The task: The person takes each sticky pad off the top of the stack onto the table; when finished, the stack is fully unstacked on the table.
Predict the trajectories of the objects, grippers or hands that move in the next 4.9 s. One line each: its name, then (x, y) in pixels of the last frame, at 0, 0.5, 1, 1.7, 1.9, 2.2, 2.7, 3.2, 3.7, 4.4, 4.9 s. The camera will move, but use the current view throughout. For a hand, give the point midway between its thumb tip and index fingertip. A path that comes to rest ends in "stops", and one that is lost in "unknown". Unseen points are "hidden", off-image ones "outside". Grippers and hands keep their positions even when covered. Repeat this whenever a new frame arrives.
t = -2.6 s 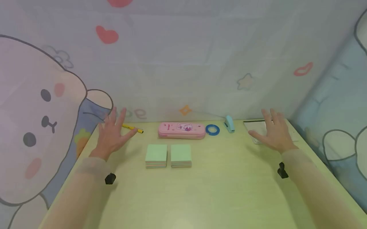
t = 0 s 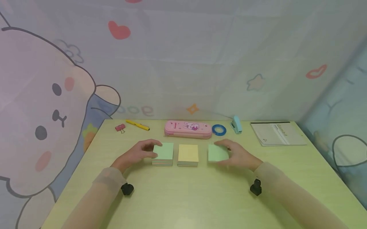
green sticky pad: (218, 153) (215, 158) (209, 158) stops
yellow sticky pad: (188, 153) (188, 153) (188, 153) (188, 153) (188, 153) (187, 154) (188, 153) (204, 148) (234, 154) (233, 160) (229, 159)
right hand: (212, 151) (208, 155) (202, 155) (197, 148) (191, 148) (185, 151) (184, 152) (197, 145) (226, 152) (226, 157) (222, 156)

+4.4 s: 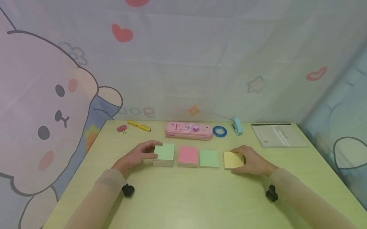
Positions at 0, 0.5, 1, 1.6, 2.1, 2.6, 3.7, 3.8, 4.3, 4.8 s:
yellow sticky pad: (233, 160) (229, 159) (228, 158) stops
pink sticky pad: (188, 155) (188, 155) (188, 155) (188, 155) (188, 155) (188, 154) (235, 151) (241, 152) (249, 157) (249, 159)
right hand: (226, 158) (223, 157) (222, 157) (213, 147) (188, 149) (185, 153) (228, 150) (233, 150) (242, 155) (240, 156)

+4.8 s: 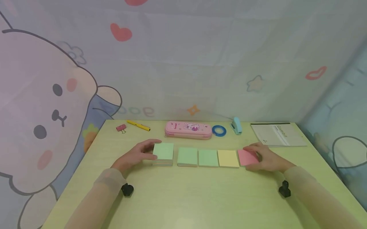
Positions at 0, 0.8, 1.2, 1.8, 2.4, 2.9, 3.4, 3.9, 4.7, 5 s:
green sticky pad: (188, 156) (188, 156) (188, 156) (188, 156) (187, 155) (187, 156) (187, 155) (198, 149) (254, 152) (264, 155)
right hand: (239, 155) (239, 157) (238, 156) (197, 144) (184, 153) (184, 153) (184, 153) (193, 146) (245, 150) (254, 153)

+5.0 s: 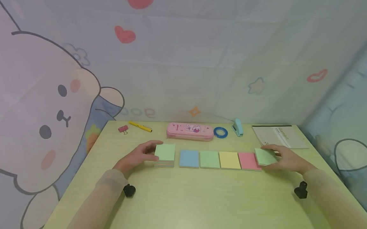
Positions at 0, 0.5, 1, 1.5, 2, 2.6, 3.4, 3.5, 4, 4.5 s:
green sticky pad: (165, 152) (165, 152) (165, 152) (165, 152) (165, 152) (165, 152) (165, 151) (165, 151) (173, 150) (191, 172)
right hand: (256, 155) (258, 158) (258, 158) (258, 159) (256, 153) (185, 143) (165, 150) (165, 149) (172, 149) (190, 168)

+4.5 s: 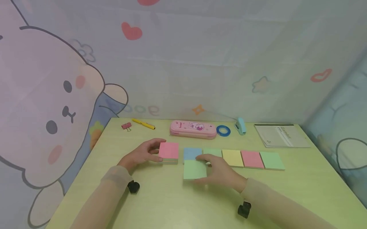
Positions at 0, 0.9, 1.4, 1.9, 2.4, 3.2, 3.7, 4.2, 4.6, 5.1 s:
green sticky pad: (195, 169) (196, 183) (196, 182) (194, 177) stops
pink sticky pad: (169, 150) (169, 150) (169, 150) (169, 150) (169, 150) (169, 150) (169, 150) (168, 150) (168, 150) (176, 146)
right hand: (193, 166) (198, 178) (203, 178) (199, 174) (198, 173) (193, 160) (173, 148) (170, 148) (170, 147) (175, 144)

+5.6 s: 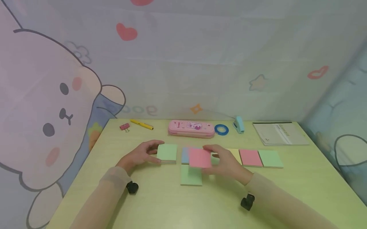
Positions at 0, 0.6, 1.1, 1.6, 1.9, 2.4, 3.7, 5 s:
pink sticky pad: (200, 158) (218, 180) (217, 181) (217, 180) (214, 177) (213, 176) (213, 178) hidden
right hand: (200, 155) (216, 176) (220, 177) (220, 176) (217, 174) (216, 173) (195, 154) (168, 149)

